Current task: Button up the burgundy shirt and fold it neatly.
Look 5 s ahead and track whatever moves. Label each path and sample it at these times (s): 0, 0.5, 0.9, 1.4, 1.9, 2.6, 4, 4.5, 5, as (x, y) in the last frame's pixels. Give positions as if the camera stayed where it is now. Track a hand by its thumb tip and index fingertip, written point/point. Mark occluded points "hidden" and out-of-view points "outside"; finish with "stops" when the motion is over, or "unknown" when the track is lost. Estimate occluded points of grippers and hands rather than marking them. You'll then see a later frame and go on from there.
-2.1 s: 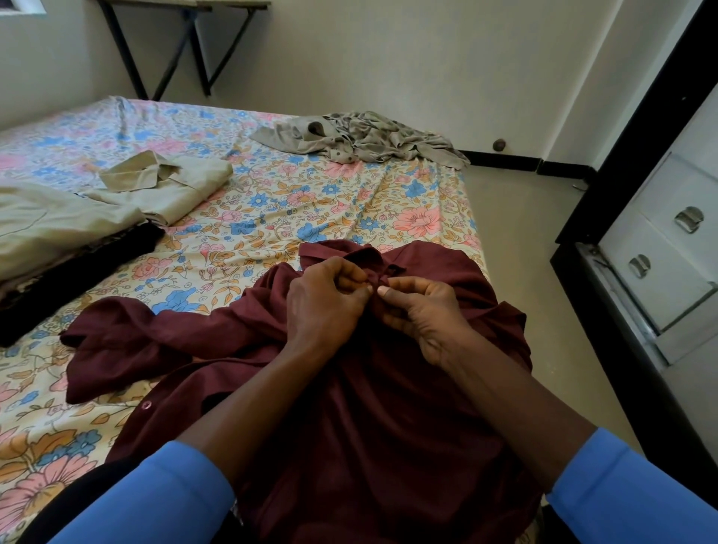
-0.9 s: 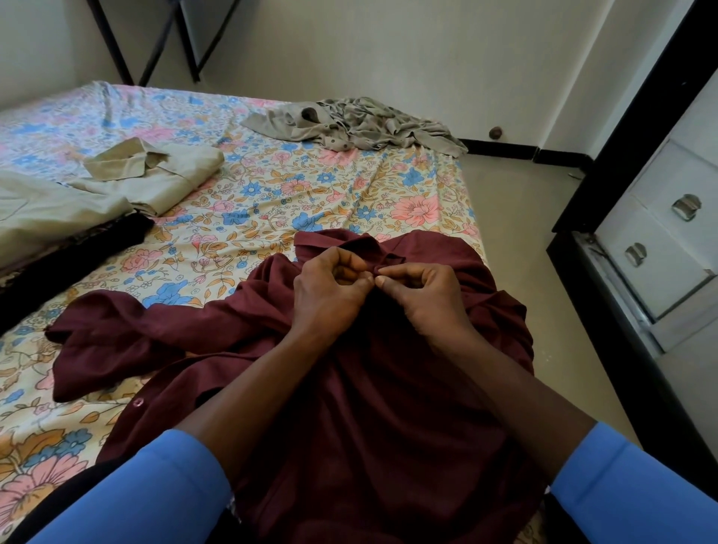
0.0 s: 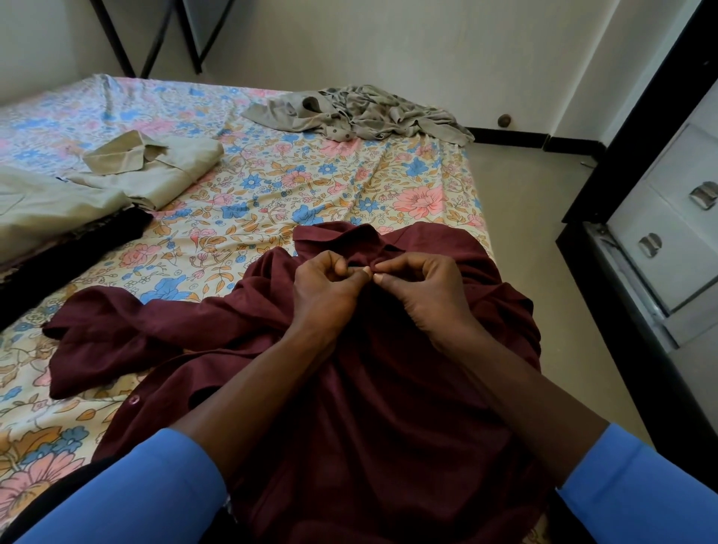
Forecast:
burgundy button-up shirt: (365, 366) (365, 365) (369, 364) (367, 365) (367, 365) (367, 368) (362, 357) (366, 345) (386, 345)
left hand: (366, 276)/(349, 279) (364, 284)/(366, 268) (377, 281)/(373, 269) (387, 288)/(378, 269) (379, 284)/(369, 274) (381, 285)/(375, 280) (370, 263)/(362, 263) (352, 208)/(354, 209) (390, 280)/(384, 278)
right hand: (376, 278)/(377, 269) (388, 275)/(390, 267) (390, 276)/(387, 269) (392, 276)/(390, 269) (391, 280)/(391, 276) (388, 289)/(387, 284) (380, 267)/(376, 263) (395, 252)/(391, 253) (425, 260)/(425, 260)

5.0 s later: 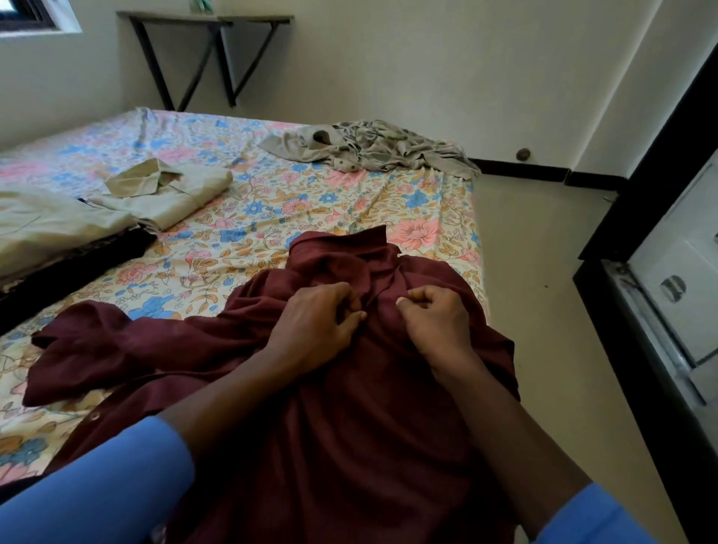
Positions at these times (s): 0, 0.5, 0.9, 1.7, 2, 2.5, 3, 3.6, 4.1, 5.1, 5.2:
burgundy button-up shirt: (353, 381) (350, 382) (349, 382) (350, 387) (349, 386) (347, 386) (344, 386) (344, 384) (350, 363) (344, 378) (348, 382)
left hand: (362, 314)/(355, 312) (361, 297)/(354, 296) (373, 301)/(367, 302) (371, 305)/(365, 302) (364, 304)/(356, 303) (361, 302)/(367, 287) (368, 288)/(371, 297) (368, 289)/(358, 279) (366, 233)/(364, 224) (350, 300)/(349, 295) (369, 301)/(372, 296)
right hand: (401, 295)/(401, 295) (387, 311)/(393, 313) (380, 309)/(380, 312) (377, 314)/(379, 308) (376, 313)/(376, 305) (378, 307)/(381, 305) (373, 294)/(369, 299) (380, 290)/(376, 285) (396, 281)/(396, 283) (396, 308)/(394, 316) (391, 305)/(386, 313)

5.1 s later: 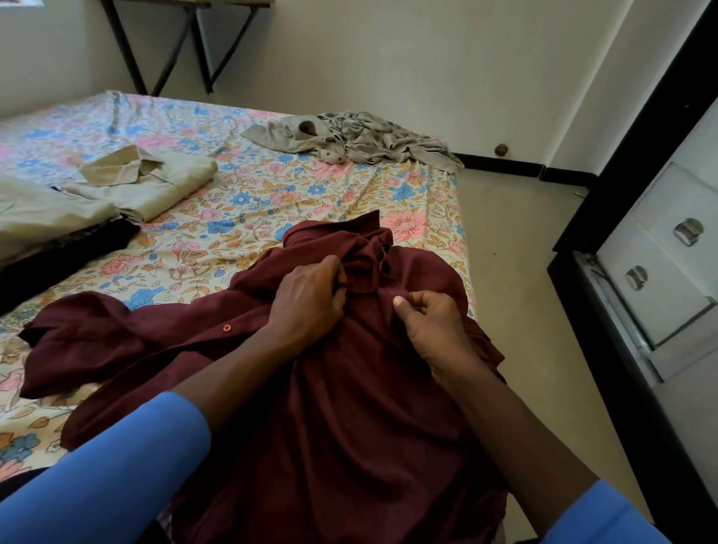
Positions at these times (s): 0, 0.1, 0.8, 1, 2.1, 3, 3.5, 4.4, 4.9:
burgundy button-up shirt: (342, 365) (347, 367) (346, 369) (346, 369) (344, 366) (356, 329) (364, 306) (362, 321) (360, 323)
left hand: (347, 289)/(346, 284) (367, 289)/(370, 284) (374, 296)/(372, 286) (368, 297)/(369, 285) (364, 287)/(359, 283) (346, 149)/(340, 155) (365, 265)/(358, 264) (372, 278)/(374, 271) (361, 284)/(366, 276)
right hand: (392, 296)/(390, 304) (387, 294)/(382, 301) (379, 304)/(382, 295) (376, 303)/(383, 295) (370, 283)/(366, 275) (403, 279)/(408, 266) (413, 258)/(411, 266) (374, 282)/(374, 277) (369, 289)/(371, 284)

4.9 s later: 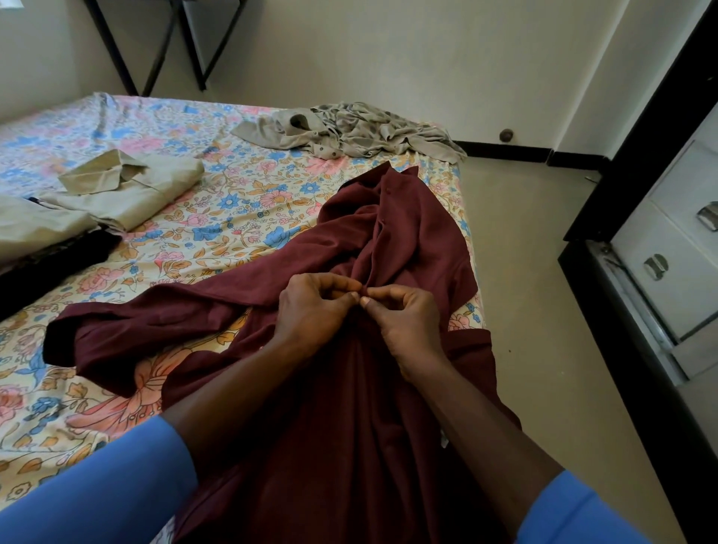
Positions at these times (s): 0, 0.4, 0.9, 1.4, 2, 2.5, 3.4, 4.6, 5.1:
burgundy button-up shirt: (355, 337) (352, 341) (352, 341) (352, 338) (354, 366) (342, 402) (354, 421) (361, 410) (358, 399)
left hand: (354, 293)/(359, 285) (359, 297)/(361, 284) (364, 286)/(369, 293) (363, 289)/(361, 276) (348, 317)/(337, 311) (370, 361)/(356, 367) (394, 375)/(387, 384) (405, 370)/(414, 365) (377, 336)/(384, 346)
right hand: (363, 298)/(365, 292) (363, 303)/(365, 304) (372, 287)/(364, 293) (377, 280)/(370, 285) (395, 337)/(405, 327) (400, 414)/(404, 396) (394, 383)/(400, 376) (419, 349)/(412, 342) (394, 334)/(387, 325)

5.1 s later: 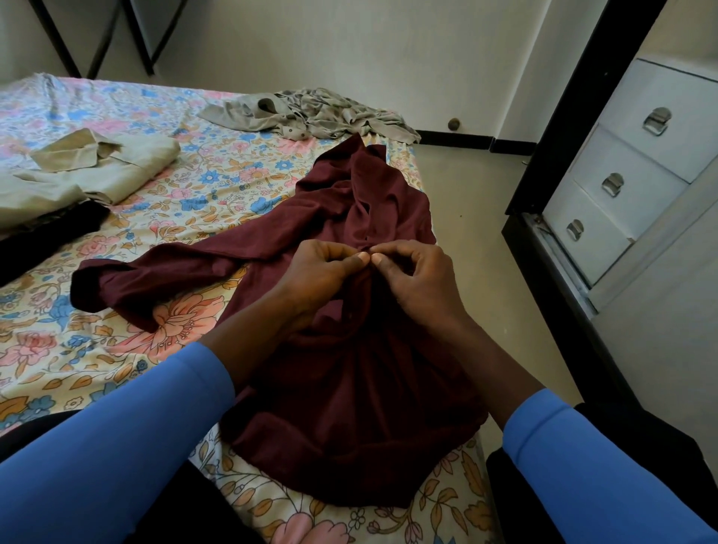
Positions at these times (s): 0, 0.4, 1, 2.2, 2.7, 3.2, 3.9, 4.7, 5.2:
left hand: (364, 257)/(370, 266) (367, 243)/(371, 241) (311, 208)/(311, 207) (399, 309)/(400, 311) (399, 302)/(394, 306) (404, 301)/(406, 301) (402, 307)/(407, 307) (410, 301)/(409, 306) (398, 280)/(400, 296)
right hand: (378, 251)/(372, 247) (378, 246)/(376, 237) (417, 294)/(418, 286) (405, 318)/(413, 317) (406, 316)/(411, 312) (412, 310)/(414, 305) (410, 313)/(409, 300) (420, 288)/(411, 287) (402, 296)/(396, 291)

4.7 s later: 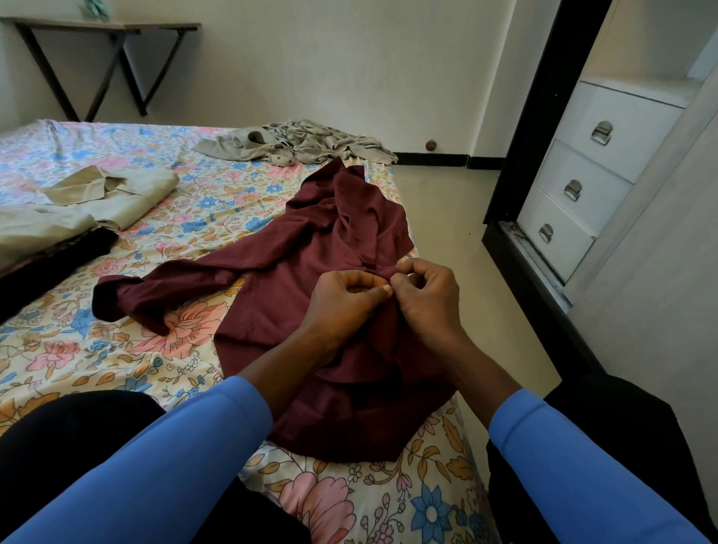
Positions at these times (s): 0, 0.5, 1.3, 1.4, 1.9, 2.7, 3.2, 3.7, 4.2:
burgundy button-up shirt: (339, 296) (338, 297) (319, 284) (315, 282) (306, 257) (290, 241) (255, 88) (273, 141) (289, 235)
left hand: (386, 288)/(387, 293) (375, 271)/(378, 284) (221, 251)/(216, 248) (206, 227)/(203, 223) (250, 241)/(246, 242) (199, 236)/(205, 221) outside (155, 3)/outside (147, 176)/(154, 183)
right hand: (395, 277)/(387, 277) (380, 284)/(374, 281) (276, 238)/(269, 217) (265, 221)/(265, 219) (264, 168)/(263, 157) (257, 141)/(255, 139) outside outside (396, 158)/(379, 157)

